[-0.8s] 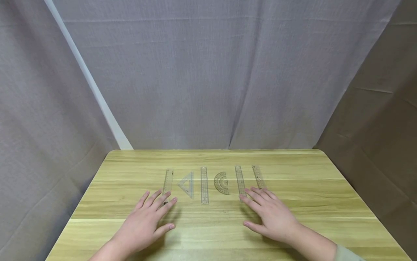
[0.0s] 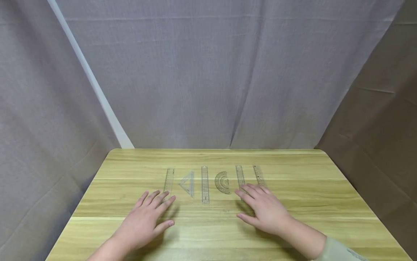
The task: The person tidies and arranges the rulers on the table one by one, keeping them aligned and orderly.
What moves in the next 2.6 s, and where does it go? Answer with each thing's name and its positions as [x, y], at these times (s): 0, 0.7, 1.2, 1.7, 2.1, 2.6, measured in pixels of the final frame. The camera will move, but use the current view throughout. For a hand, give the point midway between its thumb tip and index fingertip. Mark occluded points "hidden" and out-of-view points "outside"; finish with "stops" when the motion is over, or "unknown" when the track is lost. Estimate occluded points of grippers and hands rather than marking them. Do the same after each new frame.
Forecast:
left hand: [182, 208] [177, 204] [174, 201] [171, 199] stops
right hand: [242, 201] [232, 194] [226, 188] [217, 182] [211, 180] [203, 177]

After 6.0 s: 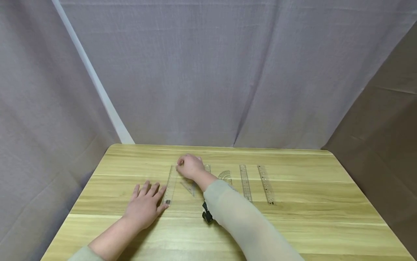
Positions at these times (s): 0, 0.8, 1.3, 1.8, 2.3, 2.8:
clear ruler with black logo: [171, 184] [170, 185] [170, 185] [170, 186] [171, 190] [171, 200]
left hand: [175, 194] [174, 195] [176, 195] [176, 197] [176, 202] [176, 211]
right hand: [184, 165] [183, 164] [182, 164] [183, 165] [185, 168] [184, 176]

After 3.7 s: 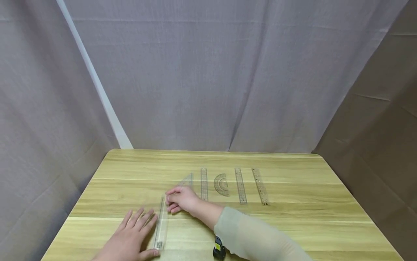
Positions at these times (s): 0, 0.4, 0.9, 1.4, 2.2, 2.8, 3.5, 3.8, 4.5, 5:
left hand: [167, 231] [167, 237] [168, 239] [168, 238] [168, 238] [167, 239] [168, 238] [167, 237] [177, 221] [185, 209]
right hand: [173, 196] [173, 201] [174, 203] [175, 203] [175, 204] [177, 204] [177, 205] [176, 204] [182, 200] [195, 201]

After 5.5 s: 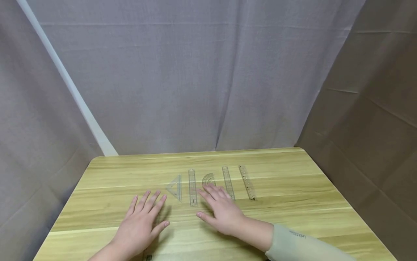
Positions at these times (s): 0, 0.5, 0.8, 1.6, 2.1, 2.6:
right hand: [205, 200] [219, 195] [222, 194] [220, 189] [217, 183] [212, 178]

